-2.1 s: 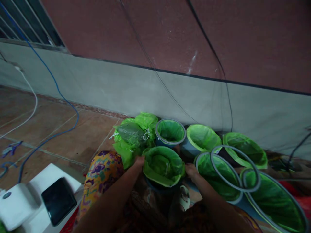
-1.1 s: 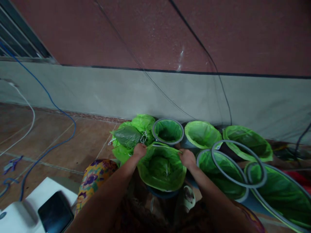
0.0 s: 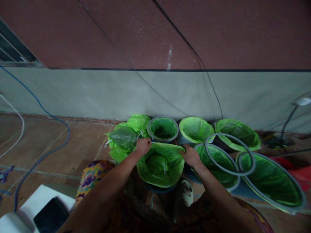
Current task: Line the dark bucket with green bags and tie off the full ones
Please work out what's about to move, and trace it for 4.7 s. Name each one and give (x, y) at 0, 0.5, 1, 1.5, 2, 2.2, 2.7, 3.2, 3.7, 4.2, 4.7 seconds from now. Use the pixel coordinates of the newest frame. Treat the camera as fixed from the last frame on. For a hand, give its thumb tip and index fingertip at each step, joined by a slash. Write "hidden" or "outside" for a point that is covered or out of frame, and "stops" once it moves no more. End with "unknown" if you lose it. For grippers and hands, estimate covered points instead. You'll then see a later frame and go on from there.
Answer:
left hand: (150, 143)/(152, 145) (149, 142)/(151, 143) (149, 142)/(151, 143) (166, 135)/(166, 136) (168, 145)/(171, 148) (169, 149)/(168, 153) (173, 163)/(175, 165) (165, 147)/(165, 152) (164, 152)/(168, 155) (164, 147)/(170, 147) (158, 145)/(157, 148)
right hand: (181, 151)/(182, 147) (169, 190)/(166, 188) (169, 179)/(168, 182) (170, 145)/(168, 140) (171, 139)/(168, 145) (178, 135)/(177, 139) (172, 136)/(170, 133) (166, 151)/(167, 155) unknown

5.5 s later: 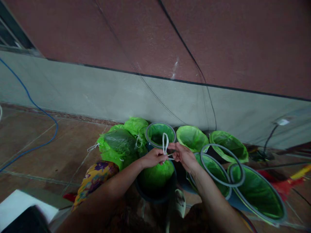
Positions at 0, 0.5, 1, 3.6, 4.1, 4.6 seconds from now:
green drawstring bag: (157, 174) (157, 173) (157, 173) (162, 166) (130, 126) (132, 127)
left hand: (170, 158)/(168, 162) (165, 154)/(163, 154) (162, 154)/(164, 155) (145, 138)/(141, 128) (134, 134)/(130, 128) (132, 136)/(132, 131)
right hand: (174, 145)/(168, 148) (166, 159)/(168, 163) (166, 155)/(164, 155) unknown

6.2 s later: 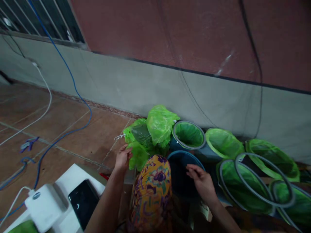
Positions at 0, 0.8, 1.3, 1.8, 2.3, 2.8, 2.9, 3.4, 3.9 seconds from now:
green drawstring bag: (138, 156) (195, 199) (215, 196) (235, 202) (249, 221) (257, 226) (257, 222) (226, 190) (236, 216)
left hand: (133, 144)/(131, 142) (185, 169)/(175, 167) (173, 165)/(169, 163) (222, 199)/(207, 186) (187, 176)/(182, 174) (206, 198)/(194, 189) (204, 174)/(193, 169) (218, 180)/(215, 167) (192, 160)/(185, 156)
right hand: (189, 168)/(187, 167) (259, 197)/(247, 172) (301, 210)/(278, 199) (238, 218)/(234, 196) outside outside outside (223, 195)/(215, 180) (273, 208)/(259, 200)

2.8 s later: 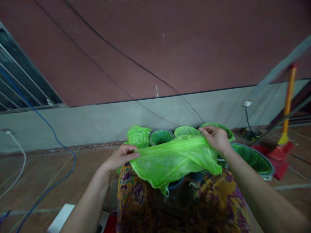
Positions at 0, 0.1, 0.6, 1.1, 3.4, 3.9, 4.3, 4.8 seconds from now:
green drawstring bag: (171, 161) (168, 159) (163, 155) (175, 167) (147, 176) (142, 192) (137, 197) (139, 191)
left hand: (140, 156)/(140, 158) (138, 147)/(138, 149) (154, 150)/(153, 146) (150, 150)/(147, 150) unknown
right hand: (200, 129)/(201, 131) (204, 128)/(203, 127) (168, 161)/(165, 155) (186, 153)/(184, 154) (170, 214)/(162, 197) outside (159, 162)/(161, 162) (164, 158)/(162, 154)

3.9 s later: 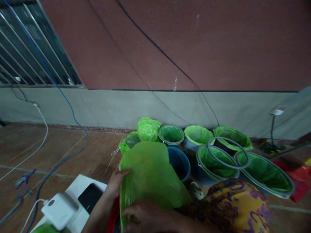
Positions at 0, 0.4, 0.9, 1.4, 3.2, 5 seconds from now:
green drawstring bag: (150, 179) (144, 182) (147, 177) (163, 166) (177, 166) (174, 163)
left hand: (131, 169)/(131, 165) (122, 172)/(115, 163) (119, 170)/(118, 162) (125, 154)/(125, 145) (177, 158)/(174, 157) (166, 177)/(171, 176)
right hand: (126, 223)/(123, 214) (167, 154)/(168, 155) (173, 152)/(171, 148) (192, 154)/(187, 146) (177, 164)/(177, 162) (191, 157)/(191, 158)

